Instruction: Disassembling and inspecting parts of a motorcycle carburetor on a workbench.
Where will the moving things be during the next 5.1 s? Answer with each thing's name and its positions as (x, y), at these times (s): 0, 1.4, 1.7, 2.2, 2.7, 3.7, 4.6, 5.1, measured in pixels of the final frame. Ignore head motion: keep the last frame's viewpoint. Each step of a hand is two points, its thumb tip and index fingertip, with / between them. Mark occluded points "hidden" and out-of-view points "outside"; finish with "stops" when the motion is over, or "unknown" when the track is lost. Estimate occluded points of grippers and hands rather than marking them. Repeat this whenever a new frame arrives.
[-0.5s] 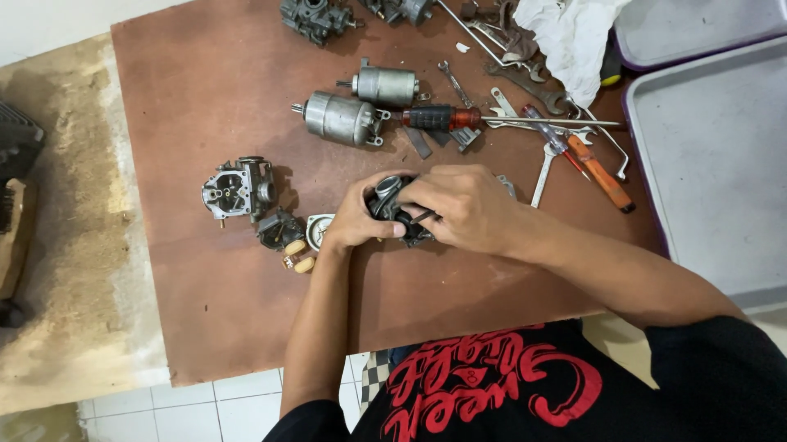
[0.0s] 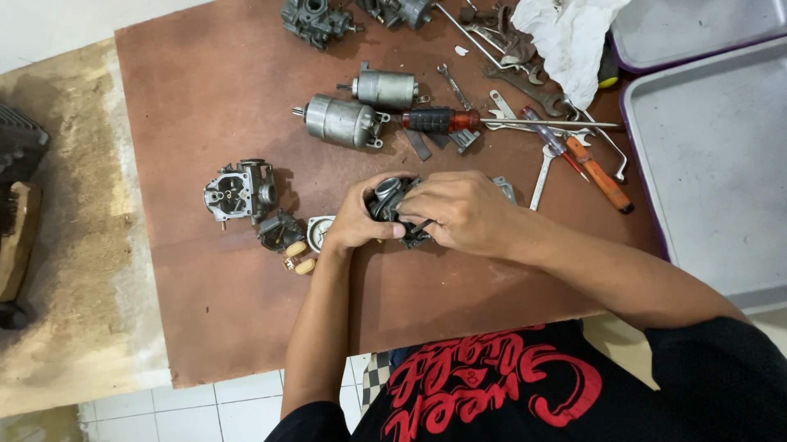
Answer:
dark metal carburetor body: (396, 209) (395, 206) (394, 205) (395, 203) (391, 199) (391, 198) (386, 184) (379, 183)
small dark strip of sandpaper: (421, 226) (412, 221) (413, 222) (413, 217) (409, 209) (412, 205) (411, 185) (418, 183)
left hand: (404, 239)/(409, 177) (409, 235)/(409, 175) (411, 235)/(410, 174) (407, 232)/(407, 172) (405, 224)/(402, 164) (410, 224)/(403, 166) (414, 212)/(394, 158) (412, 202)/(377, 151)
right hand: (408, 208)/(408, 212) (412, 198)/(419, 203) (408, 198)/(415, 205) (395, 202)/(406, 203) (387, 199)/(399, 196) (402, 205)/(409, 194) (405, 188)/(411, 188) (411, 194)/(414, 186)

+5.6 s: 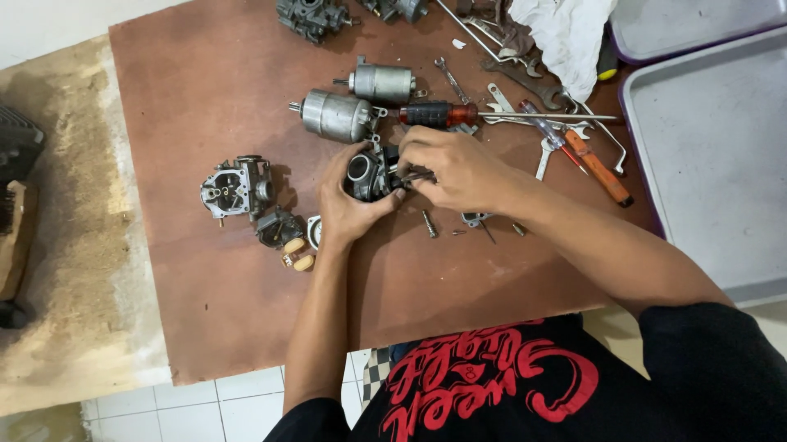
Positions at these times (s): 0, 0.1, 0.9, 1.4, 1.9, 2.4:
small dark strip of sandpaper: (417, 176) (420, 174) hidden hidden hidden (449, 193)
right hand: (412, 177)/(405, 170) (415, 174)/(404, 168) (451, 216)/(451, 204) (446, 214)/(445, 202) (458, 223)/(458, 215) (440, 195)/(432, 187)

